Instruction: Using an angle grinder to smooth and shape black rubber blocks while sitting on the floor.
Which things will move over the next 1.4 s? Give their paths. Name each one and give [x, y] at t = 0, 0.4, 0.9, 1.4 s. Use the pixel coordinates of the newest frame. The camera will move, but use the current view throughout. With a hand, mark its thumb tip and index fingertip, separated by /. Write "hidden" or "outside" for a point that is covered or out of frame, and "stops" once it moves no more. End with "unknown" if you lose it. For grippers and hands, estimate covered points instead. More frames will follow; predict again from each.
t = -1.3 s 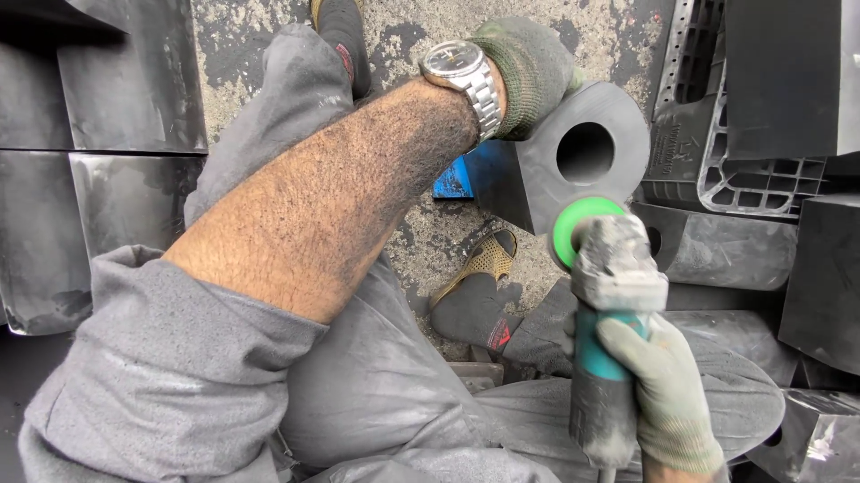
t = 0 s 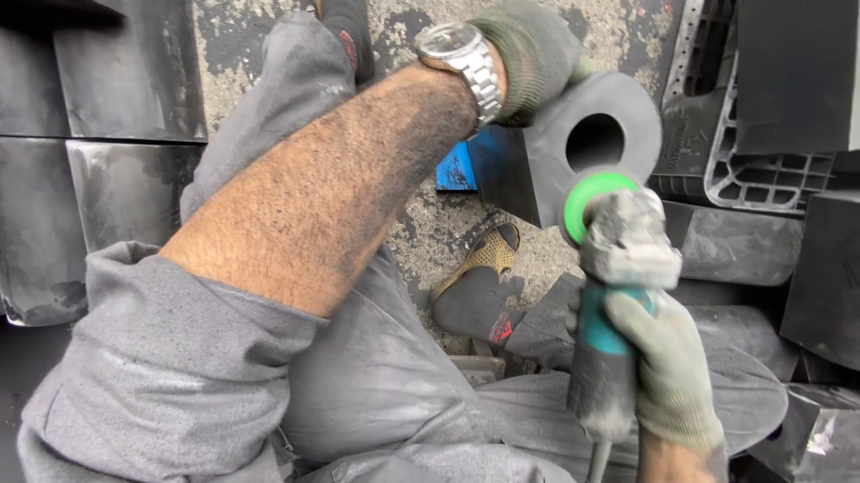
teal angle grinder with green disc: [617, 293] [629, 297] [625, 284] [623, 327]
right hand: [615, 301]/[592, 283] [632, 306]/[607, 286] [625, 294]/[602, 274] [621, 341]/[597, 313]

